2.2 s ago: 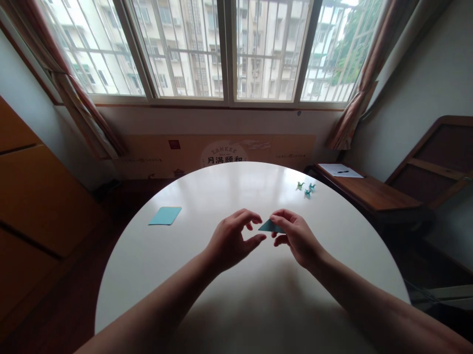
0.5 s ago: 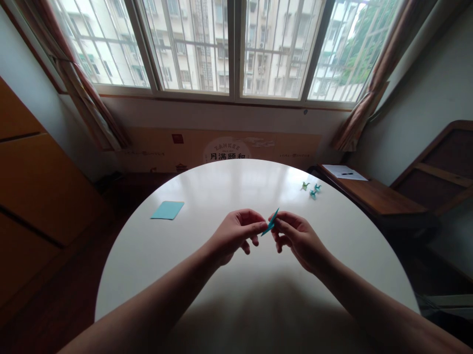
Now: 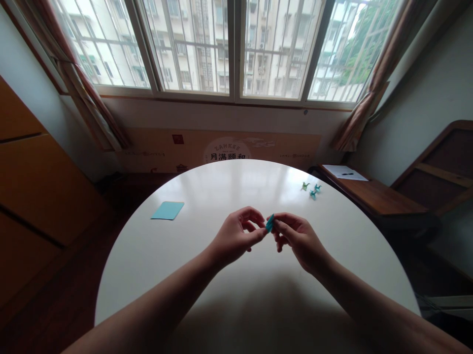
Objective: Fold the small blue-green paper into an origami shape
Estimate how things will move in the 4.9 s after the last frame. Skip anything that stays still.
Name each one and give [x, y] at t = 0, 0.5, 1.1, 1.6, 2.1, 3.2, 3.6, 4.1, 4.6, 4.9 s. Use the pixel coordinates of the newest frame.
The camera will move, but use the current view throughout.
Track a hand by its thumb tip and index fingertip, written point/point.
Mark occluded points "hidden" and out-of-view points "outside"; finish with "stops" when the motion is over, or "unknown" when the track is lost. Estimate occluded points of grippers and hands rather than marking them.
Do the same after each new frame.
left hand: [272, 231]/[265, 227] [273, 238]/[263, 230] [274, 239]/[263, 230] [274, 237]/[263, 230] [263, 226]/[263, 220] [258, 226]/[275, 220] [260, 224]/[271, 216] [272, 223]/[271, 224] [273, 224]/[270, 229] [272, 228]/[267, 210]
right hand: [272, 222]/[267, 221] [273, 226]/[263, 221] [269, 231]/[262, 222] [268, 232]/[263, 222] [267, 230]/[261, 220] [280, 215]/[271, 213] [282, 214]/[273, 213] [274, 224]/[268, 219] [273, 228]/[267, 223] [277, 221]/[273, 220]

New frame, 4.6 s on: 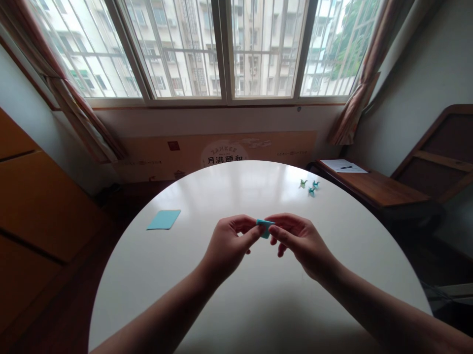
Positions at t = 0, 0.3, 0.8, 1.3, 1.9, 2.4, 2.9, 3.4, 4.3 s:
left hand: [268, 228]/[266, 232] [268, 232]/[262, 213] [260, 228]/[261, 221] [262, 230]/[263, 222] [264, 231]/[263, 223] [267, 233]/[266, 220] [265, 227]/[265, 235] [266, 226]/[267, 233] [264, 221]/[264, 228]
right hand: [269, 232]/[264, 226] [273, 224]/[269, 223] [271, 235]/[268, 230] [273, 233]/[268, 231] [273, 233]/[270, 221] [274, 236]/[274, 212] [272, 236]/[272, 214] [274, 229]/[275, 228] [269, 226]/[268, 224]

